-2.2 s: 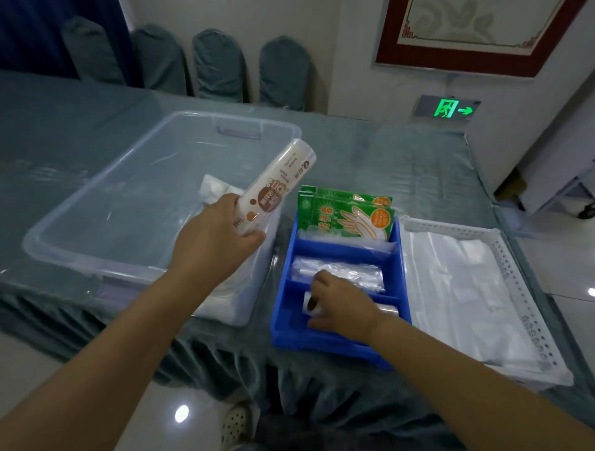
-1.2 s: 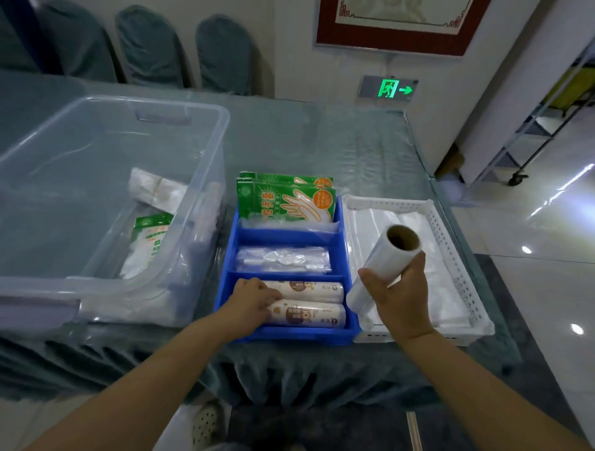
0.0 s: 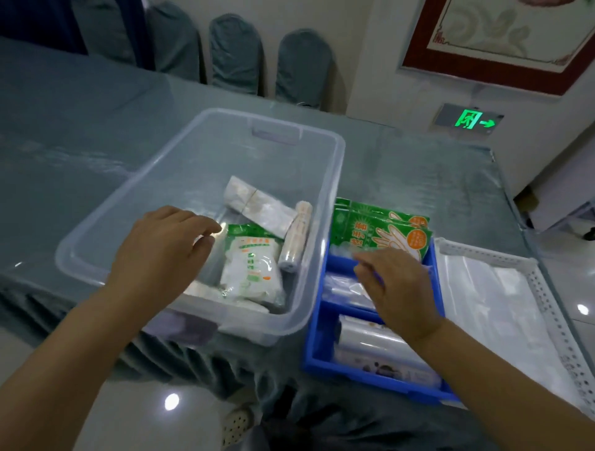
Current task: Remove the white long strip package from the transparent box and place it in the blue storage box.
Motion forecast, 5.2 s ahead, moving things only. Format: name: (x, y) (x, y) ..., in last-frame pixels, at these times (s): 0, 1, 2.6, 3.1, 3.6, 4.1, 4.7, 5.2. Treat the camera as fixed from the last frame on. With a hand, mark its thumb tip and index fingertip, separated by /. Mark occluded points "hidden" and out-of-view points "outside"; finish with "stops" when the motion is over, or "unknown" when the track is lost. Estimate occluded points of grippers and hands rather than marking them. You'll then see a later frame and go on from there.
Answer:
long white banded bag bundle: (260, 206) (250, 203) hidden (7, 108) (19, 108) (85, 120) (228, 135) (391, 144)
long white banded bag bundle: (228, 302) (228, 302) (228, 302) (228, 302) (222, 308) (225, 171) (255, 169) (391, 171)
green disposable glove packet: (253, 265) (253, 265) hidden (235, 221) (242, 228) stops
left hand: (206, 238)/(213, 234) (146, 197)/(154, 211) unknown
right hand: (357, 261)/(354, 254) (254, 213)/(267, 198) unknown

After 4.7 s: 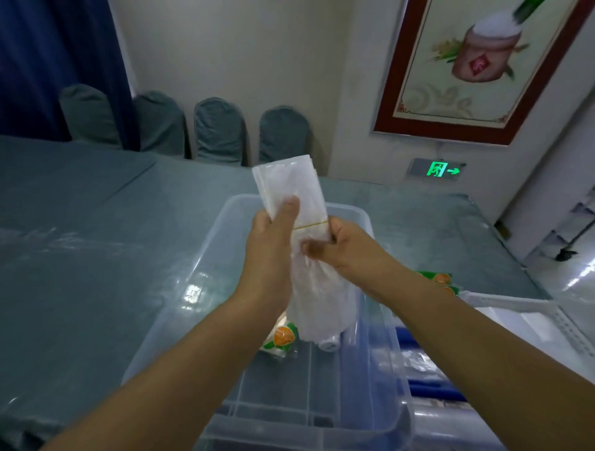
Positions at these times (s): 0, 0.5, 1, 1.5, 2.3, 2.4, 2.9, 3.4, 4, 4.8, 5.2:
long white banded bag bundle: (302, 242) (440, 234) (496, 296) (499, 316) (414, 348) (410, 345) (408, 341) (423, 342) (417, 342) (425, 340) (427, 341)
long white banded bag bundle: (318, 265) (464, 253) (510, 302) (509, 321) (418, 359) (414, 357) (414, 352) (429, 353) (422, 352) (430, 353) (427, 354)
clear plastic bag pack: (423, 364) (423, 364) (423, 364) (420, 366) (432, 379) (428, 379) (427, 376) (436, 376) (429, 373) (437, 373) (419, 372)
left hand: (299, 199)/(301, 207) (462, 201)/(443, 195) (474, 277)/(469, 282) (423, 368)/(416, 341) (430, 397)/(430, 385) (426, 376)/(421, 370) (426, 371)/(420, 361) (430, 372)/(409, 343) (394, 365)/(397, 352) (413, 362)/(410, 353) (498, 377)/(502, 367)
right hand: (298, 245)/(298, 233) (455, 263)/(446, 240) (512, 326)/(498, 298) (516, 344)/(500, 317) (449, 356)/(435, 347) (446, 363)/(431, 348) (442, 359)/(424, 339) (456, 363)/(440, 349) (447, 350)/(441, 341) (459, 364)/(454, 358) (562, 376)/(559, 362)

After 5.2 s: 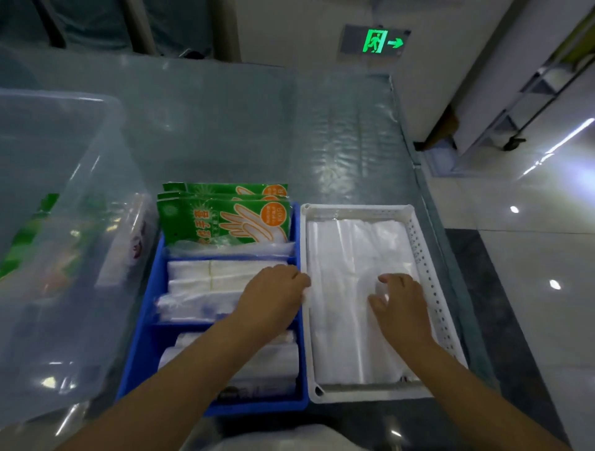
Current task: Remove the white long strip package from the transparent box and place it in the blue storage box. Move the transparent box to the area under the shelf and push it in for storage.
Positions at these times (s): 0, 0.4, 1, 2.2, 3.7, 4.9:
transparent storage box: (60, 246) (60, 246) (60, 246) (128, 214) outside outside
green disposable glove packet: (46, 246) (46, 246) (46, 246) (15, 231) outside outside
left hand: (289, 306)/(298, 294) (313, 325)/(313, 322) (101, 319)/(98, 297) outside outside outside
right hand: (373, 294)/(378, 279) (356, 309)/(355, 299) (152, 295)/(160, 274) outside outside outside

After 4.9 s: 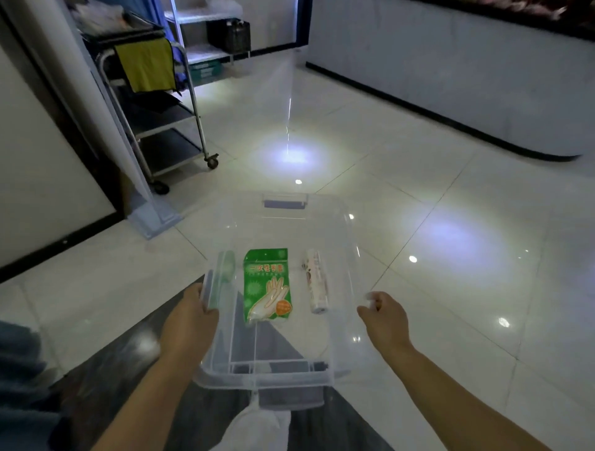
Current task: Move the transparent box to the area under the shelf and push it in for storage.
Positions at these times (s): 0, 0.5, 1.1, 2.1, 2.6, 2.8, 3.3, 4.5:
transparent storage box: (284, 293) (297, 182) (319, 117) (308, 59) (302, 39) (294, 36) (278, 21) (240, 1)
green disposable glove packet: (267, 285) (287, 190) (305, 132) (299, 77) (291, 59) (284, 57) (271, 42) (235, 23)
left hand: (211, 307)/(203, 289) (251, 187)/(244, 176) (285, 123)/(276, 120) (286, 62)/(282, 63) (283, 44)/(279, 45) (276, 43)/(275, 42) (263, 27)/(260, 28) (231, 7)/(229, 8)
right hand: (361, 305)/(364, 296) (351, 207)/(356, 204) (356, 133)/(357, 131) (334, 72)/(335, 73) (323, 51)/(324, 49) (313, 46)/(314, 43) (296, 30)/(297, 28) (254, 5)/(253, 5)

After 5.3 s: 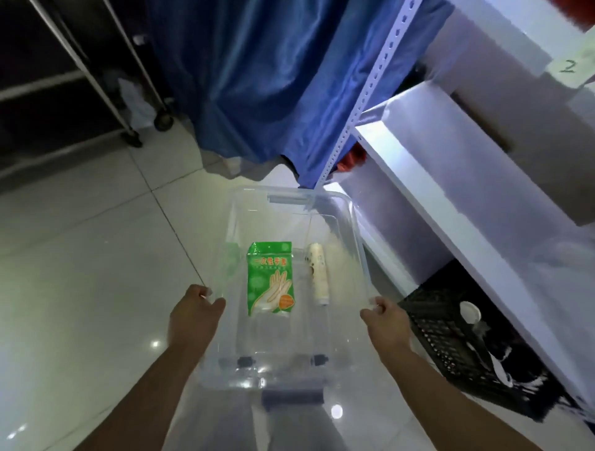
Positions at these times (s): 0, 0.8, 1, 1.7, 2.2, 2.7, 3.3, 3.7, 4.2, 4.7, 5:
transparent storage box: (288, 290) (279, 264) (283, 257) (295, 255) stops
transparent box lid: hidden (376, 228) (376, 228) (388, 223) (368, 236) (289, 252) (287, 249) (290, 251) (297, 256) stops
green disposable glove packet: (271, 277) (269, 263) (271, 256) stops
left hand: (221, 297)/(209, 292) (254, 291)/(246, 288) (267, 291)/(258, 288) (280, 269)/(274, 255) (284, 270)/(285, 258) (240, 251)/(246, 240) (252, 263)/(260, 251) (290, 291)/(304, 268) (301, 298)/(312, 274) (277, 238)/(273, 220) (271, 227)/(260, 220)
right hand: (364, 312)/(367, 302) (324, 263)/(325, 259) (328, 257)/(328, 256) (377, 249)/(386, 244) (354, 265)/(358, 259) (272, 296)/(278, 285) (279, 292)/(279, 285) (316, 296)/(335, 310) (330, 300)/(333, 306) (296, 267)/(305, 259) (290, 262)/(298, 254)

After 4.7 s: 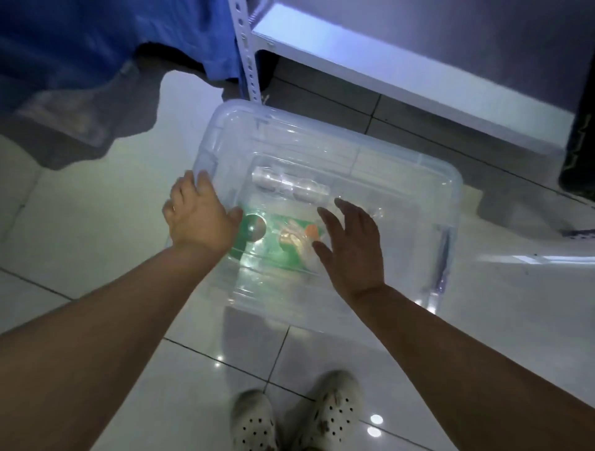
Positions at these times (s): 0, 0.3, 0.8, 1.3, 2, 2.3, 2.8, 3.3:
transparent storage box: (316, 223) (316, 223) (316, 223) (317, 235) outside hidden hidden hidden
transparent box lid: (316, 219) (312, 215) (320, 218) (316, 230) (565, 244) hidden outside outside
green disposable glove packet: (277, 241) (277, 241) (277, 241) (276, 244) (343, 247) (427, 118) outside outside
left hand: (237, 207)/(200, 172) (209, 192)/(181, 191) (197, 192)/(186, 186) (205, 265)/(167, 254) (130, 155)/(117, 112) unknown
right hand: (318, 241)/(325, 211) (297, 237)/(302, 209) (307, 238)/(311, 210) (421, 256)/(432, 267) outside outside outside outside

